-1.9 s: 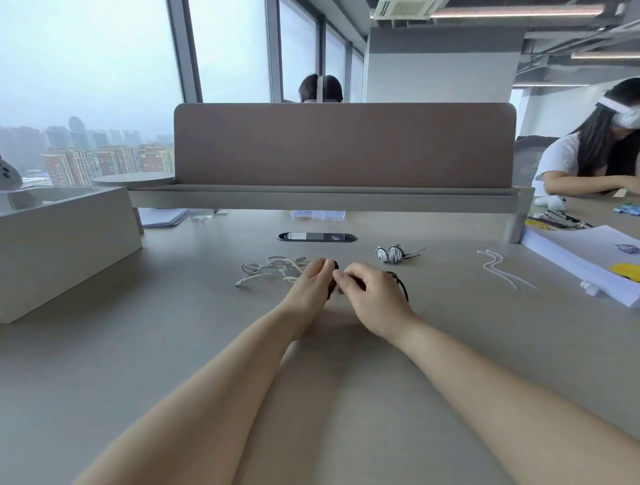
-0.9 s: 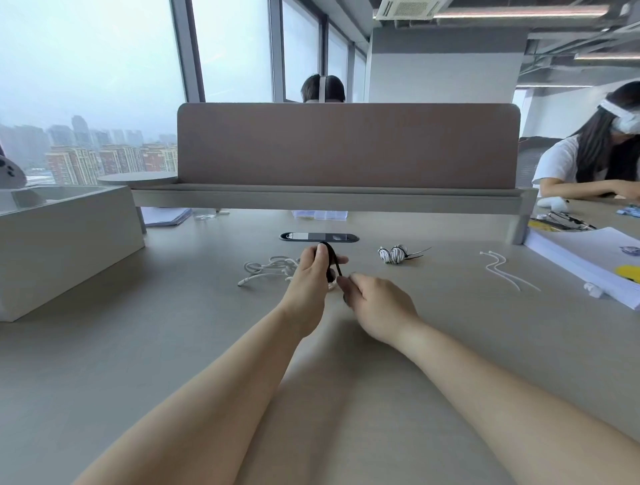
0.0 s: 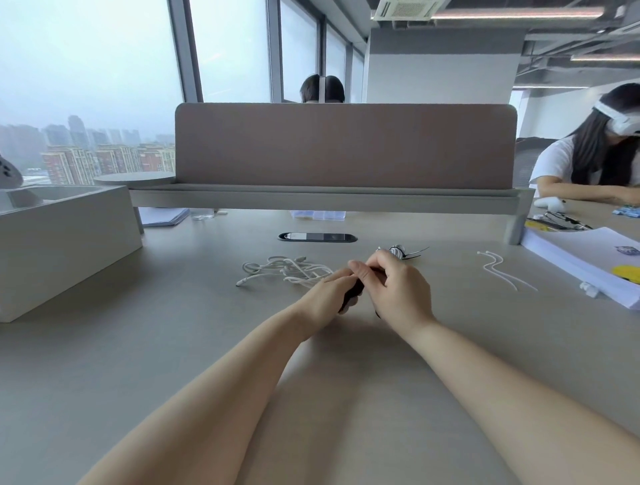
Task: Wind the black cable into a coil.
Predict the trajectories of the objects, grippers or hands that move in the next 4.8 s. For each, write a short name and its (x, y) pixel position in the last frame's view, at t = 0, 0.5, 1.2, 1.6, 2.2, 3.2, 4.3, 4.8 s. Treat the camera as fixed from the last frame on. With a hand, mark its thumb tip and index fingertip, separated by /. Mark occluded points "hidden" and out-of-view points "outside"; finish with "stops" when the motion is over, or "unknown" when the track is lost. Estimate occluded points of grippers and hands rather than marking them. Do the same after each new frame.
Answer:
black cable: (353, 290) (357, 272) (313, 251) (319, 259) (359, 273) (308, 249) (337, 265) (319, 260)
left hand: (358, 273)/(365, 286) (373, 271)/(365, 279) (321, 241)/(324, 256) (329, 251)/(327, 264) (376, 273)/(368, 284) (315, 240)/(319, 257) (336, 244)/(342, 264) (310, 234)/(320, 251)
right hand: (352, 261)/(367, 277) (367, 251)/(378, 279) (332, 290)/(336, 290) (341, 268)/(348, 282) (362, 251)/(376, 268) (322, 299)/(333, 302) (359, 262)/(364, 283) (334, 299)/(336, 303)

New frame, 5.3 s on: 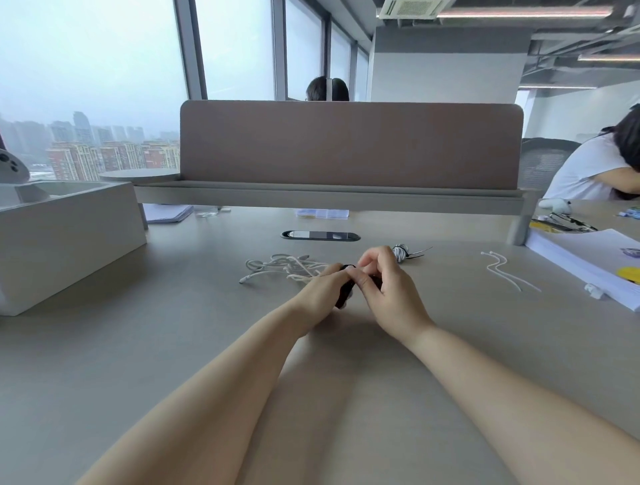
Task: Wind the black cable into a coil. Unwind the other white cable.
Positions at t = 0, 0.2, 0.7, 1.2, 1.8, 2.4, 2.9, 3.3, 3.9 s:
black cable: (346, 289) (352, 289) (367, 267) (373, 272) (364, 273) (357, 289) (365, 284) (399, 270) (403, 255)
white twist tie: (496, 271) (496, 271) (496, 271) (496, 271) (496, 271) (496, 271) (496, 271) (496, 271) (475, 251)
left hand: (352, 270)/(352, 282) (359, 273)/(361, 285) (375, 264)/(377, 275) (382, 273)/(379, 278) (372, 274)/(361, 272) (362, 293)/(353, 278) (375, 285)/(357, 282) (403, 276)/(384, 280) (409, 261)/(392, 266)
right hand: (350, 269)/(361, 268) (360, 259)/(367, 265) (381, 245)/(372, 250) (403, 240)/(369, 242) (376, 246)/(357, 250) (352, 274)/(349, 276) (360, 265)/(360, 269) (448, 265)/(458, 263) (462, 269)/(469, 271)

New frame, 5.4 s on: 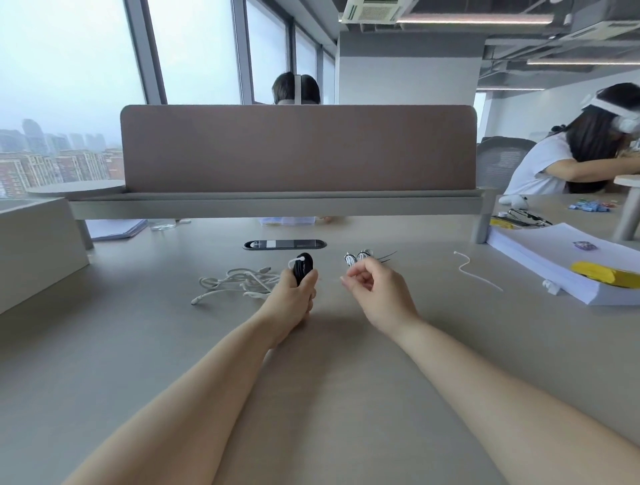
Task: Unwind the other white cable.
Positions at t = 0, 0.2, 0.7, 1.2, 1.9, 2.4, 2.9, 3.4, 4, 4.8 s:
black cable: (303, 267) (307, 270) (304, 269) (311, 271) (316, 274) (324, 283) (334, 289) (321, 277) (308, 272) (312, 271)
white twist tie: (335, 268) (319, 276) (324, 267) (325, 273) (308, 275) (308, 278) (316, 272) (310, 279) (305, 271) (317, 273)
left hand: (315, 270)/(307, 279) (317, 272)/(310, 283) (315, 271)/(308, 282) (321, 274)/(311, 289) (328, 275)/(317, 290) (337, 286)/(331, 298) (341, 288)/(331, 286) (331, 279)/(320, 294) (318, 274)/(318, 278) (315, 258)/(319, 274)
right hand: (343, 277)/(348, 278) (331, 266)/(335, 268) (334, 266)/(342, 270) (339, 266)/(340, 271) (334, 269)/(336, 275) (332, 272)/(333, 278) (334, 268)/(327, 267) (327, 268)/(325, 276) (339, 274)/(340, 283) (346, 270)/(367, 288)

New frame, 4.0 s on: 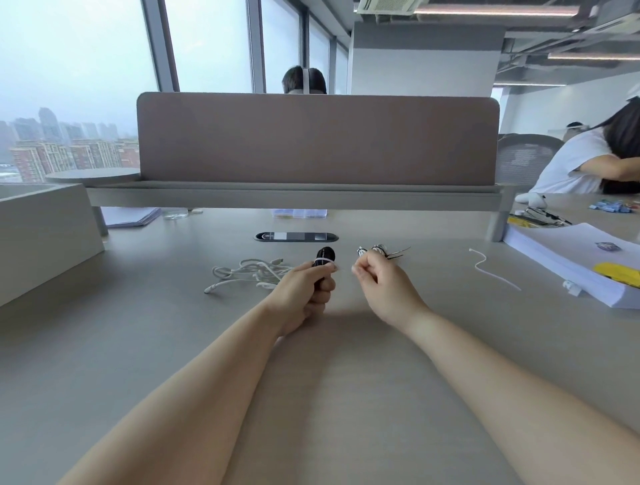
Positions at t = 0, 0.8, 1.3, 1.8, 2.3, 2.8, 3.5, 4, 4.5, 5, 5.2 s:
black cable: (323, 264) (329, 263) (344, 263) (344, 262) (347, 257) (405, 226) (390, 245) (389, 250) stops
long white cable: (254, 273) (254, 273) (254, 273) (254, 273) (254, 273) (254, 273) (254, 273) (254, 273) (323, 287) (346, 279) (352, 278)
white twist tie: (328, 261) (341, 264) (352, 265) (353, 255) (354, 252) (406, 217) (390, 235) (431, 259) stops
left hand: (333, 266)/(333, 271) (330, 250)/(335, 266) (341, 254)/(351, 267) (340, 258)/(356, 261) (343, 256)/(362, 261) (356, 264)/(348, 247) (358, 260)/(361, 247) (342, 265)/(339, 247) (356, 320)/(346, 289) (342, 302)/(321, 279) (331, 291)/(326, 290)
right hand: (354, 267)/(355, 276) (361, 264)/(383, 282) (364, 270)/(383, 287) (372, 264)/(384, 277) (343, 274)/(353, 264) (406, 241)/(411, 238) (396, 256)/(397, 250) (396, 268)/(398, 256) (347, 279)/(351, 279) (385, 263)/(384, 252) (386, 258)/(391, 249)

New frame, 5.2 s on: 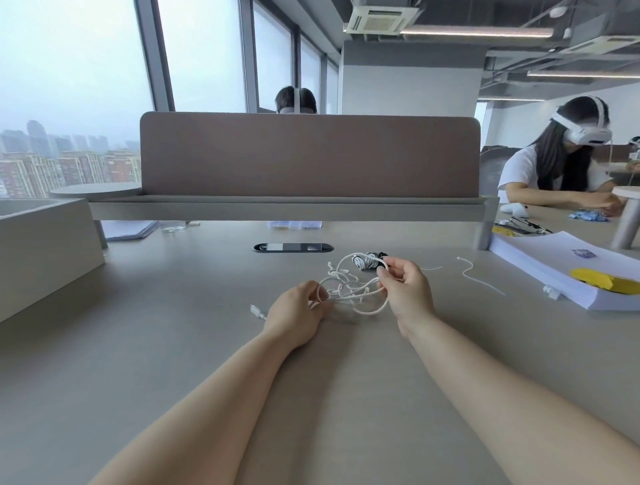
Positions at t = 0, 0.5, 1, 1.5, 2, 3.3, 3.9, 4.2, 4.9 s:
long white cable: (348, 286) (333, 283) (333, 280) (344, 300) (335, 302) (334, 293) (328, 284) (342, 282) (310, 282)
left hand: (328, 299)/(323, 298) (323, 282)/(319, 287) (273, 276)/(273, 279) (312, 278)/(308, 266) (329, 300)/(336, 290) (308, 271)/(303, 282) (287, 292)/(286, 251) (341, 284)/(334, 279) (266, 252)/(274, 259)
right hand: (379, 267)/(384, 258) (327, 283)/(336, 286) (391, 257)/(383, 264) (381, 260)/(374, 270) (352, 301)/(342, 300) (360, 267)/(362, 272) (368, 259)/(363, 278) (366, 254)/(358, 270) (355, 277)/(362, 284)

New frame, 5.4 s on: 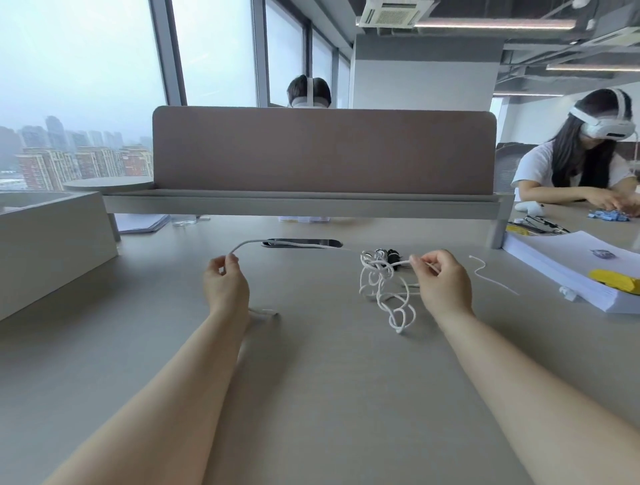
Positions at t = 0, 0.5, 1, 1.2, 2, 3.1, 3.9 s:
long white cable: (382, 283) (344, 294) (342, 301) (334, 295) (325, 301) (326, 295) (311, 281)
left hand: (228, 256)/(235, 260) (302, 262)/(304, 261) (338, 287)/(337, 278) (327, 267)/(325, 269) (316, 278)/(320, 268) (308, 276)/(316, 273) (286, 264)/(299, 267)
right hand: (413, 256)/(419, 265) (369, 263)/(378, 274) (360, 265)/(367, 272) (362, 263)/(371, 266) (364, 279)/(359, 265) (389, 267)/(373, 268) (406, 246)/(398, 254)

